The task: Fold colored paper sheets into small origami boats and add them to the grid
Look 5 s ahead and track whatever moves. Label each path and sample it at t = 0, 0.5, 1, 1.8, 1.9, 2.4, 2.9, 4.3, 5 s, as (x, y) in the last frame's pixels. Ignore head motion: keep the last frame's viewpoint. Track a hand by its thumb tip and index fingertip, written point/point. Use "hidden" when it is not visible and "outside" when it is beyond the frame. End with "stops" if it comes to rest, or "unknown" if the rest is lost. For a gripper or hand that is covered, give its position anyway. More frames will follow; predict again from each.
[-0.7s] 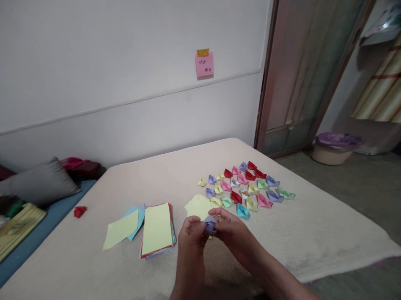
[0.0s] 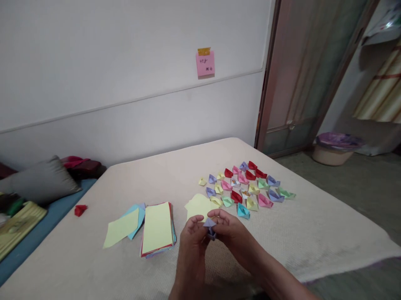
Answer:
purple origami boat: (210, 227) (211, 225) (212, 223) (208, 221) (211, 222) (209, 222) (213, 220) (213, 223) (210, 223)
left hand: (207, 225)/(203, 217) (206, 224)/(209, 229) (206, 227)/(210, 233) (202, 224)/(205, 230) (204, 226)/(208, 234) (201, 223)/(206, 229) (207, 227)/(214, 222) (208, 228)/(216, 227) (206, 229)/(214, 226)
right hand: (213, 229)/(210, 216) (210, 225)/(210, 221) (212, 227)/(211, 221) (213, 224)/(212, 226) (215, 226)/(218, 229) (216, 215)/(217, 215) (227, 206)/(210, 216) unknown

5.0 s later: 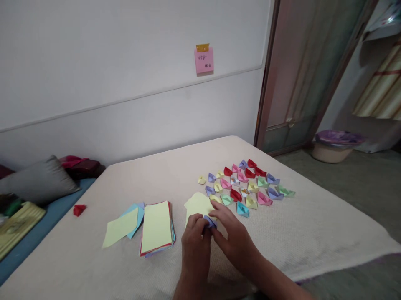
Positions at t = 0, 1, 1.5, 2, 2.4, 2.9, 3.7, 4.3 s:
purple origami boat: (209, 222) (218, 223) (232, 211) (228, 213) (228, 213) (228, 213) (219, 220) (210, 220)
left hand: (205, 228)/(213, 225) (209, 224)/(204, 213) (206, 228)/(207, 222) (200, 230)/(203, 223) (227, 239)/(230, 234) (229, 224)/(228, 221) (214, 223)/(208, 214) (209, 217)/(207, 214)
right hand: (216, 228)/(208, 215) (230, 217)/(222, 219) (242, 207)/(239, 210) (247, 189)/(248, 198) (259, 186)/(256, 193) (245, 202)/(242, 207) (226, 214)/(224, 220) (217, 219)/(216, 227)

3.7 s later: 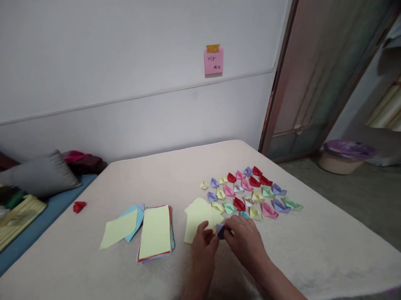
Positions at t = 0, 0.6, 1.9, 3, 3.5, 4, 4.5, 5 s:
purple origami boat: (221, 231) (212, 231) (230, 221) stops
pale yellow paper sheet: (197, 218) (197, 218) (197, 218) (197, 218) (197, 218) (206, 218) (220, 216) (212, 236)
left hand: (216, 235)/(210, 224) (211, 229)/(209, 224) (195, 222)/(192, 219) (221, 277)/(216, 243) (223, 271)/(213, 241) (208, 238)/(204, 220) (196, 225)/(197, 225) (201, 230)/(201, 228)
right hand: (229, 226)/(227, 232) (220, 231)/(218, 239) (256, 203)/(251, 207) (225, 232)/(222, 237) (218, 233)/(211, 228) (215, 225)/(212, 228) (227, 216)/(223, 202) (218, 229)/(211, 225)

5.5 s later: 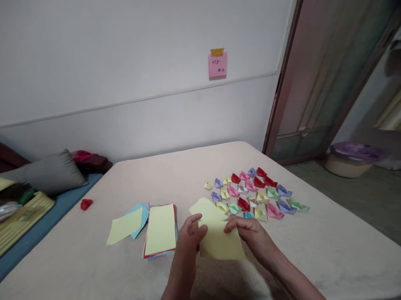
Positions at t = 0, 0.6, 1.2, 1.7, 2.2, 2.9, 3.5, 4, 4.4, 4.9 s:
pale yellow paper sheet: (220, 238) (226, 256) (217, 230) (213, 223) (215, 230) (217, 225) (218, 226) (221, 221) stops
left hand: (204, 222)/(203, 216) (213, 229)/(208, 215) (214, 229)/(214, 237) (207, 226)/(204, 228) (205, 225)/(195, 213) (214, 234)/(214, 224) (213, 239)/(216, 225) (217, 241)/(214, 220) (216, 235)/(214, 231) (219, 236)/(213, 224)
right hand: (232, 228)/(227, 234) (228, 243)/(220, 231) (226, 224)/(228, 229) (225, 229)/(226, 215) (226, 240)/(220, 219) (227, 225)/(223, 213) (224, 237)/(219, 233) (225, 230)/(223, 226) (223, 232)/(222, 227) (223, 233)/(221, 226)

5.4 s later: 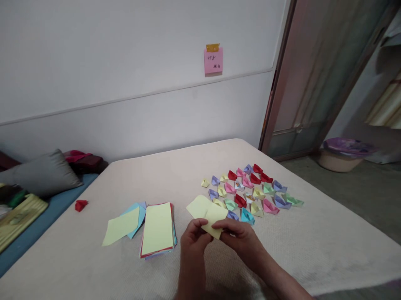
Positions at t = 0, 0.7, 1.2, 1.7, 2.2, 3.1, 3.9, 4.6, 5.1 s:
pale yellow paper sheet: (214, 221) (213, 220) (217, 222) (220, 226) (220, 225) (221, 223) (221, 222) (225, 224) (222, 220)
left hand: (212, 233)/(208, 223) (209, 230)/(206, 223) (214, 229)/(208, 218) (212, 228)/(208, 219) (213, 229)/(210, 221) (211, 227)/(214, 229) (214, 228)/(206, 219) (213, 236)/(220, 231) (208, 237)/(214, 226)
right hand: (218, 233)/(213, 229) (221, 236)/(211, 226) (218, 224)/(219, 231) (220, 226)/(224, 218) (221, 226)/(221, 213) (222, 224)/(221, 227) (222, 226)/(220, 217) (223, 227)/(223, 219) (225, 228)/(222, 208)

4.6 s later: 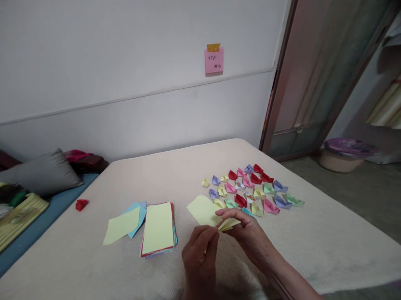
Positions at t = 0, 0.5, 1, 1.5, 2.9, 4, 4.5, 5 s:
pale yellow paper sheet: (226, 223) (223, 220) (219, 220) (220, 223) (217, 226) (211, 219) stops
left hand: (214, 236)/(220, 231) (209, 236)/(215, 226) (205, 223)/(204, 215) (211, 227)/(205, 218) (209, 222)/(212, 230) (207, 225)/(198, 210) (216, 230)/(218, 224) (216, 230)/(219, 225)
right hand: (224, 227)/(223, 218) (226, 227)/(223, 208) (228, 229)/(222, 205) (226, 234)/(217, 212) (223, 220)/(226, 231) (226, 229)/(215, 232) (221, 225)/(225, 234) (222, 225)/(227, 233)

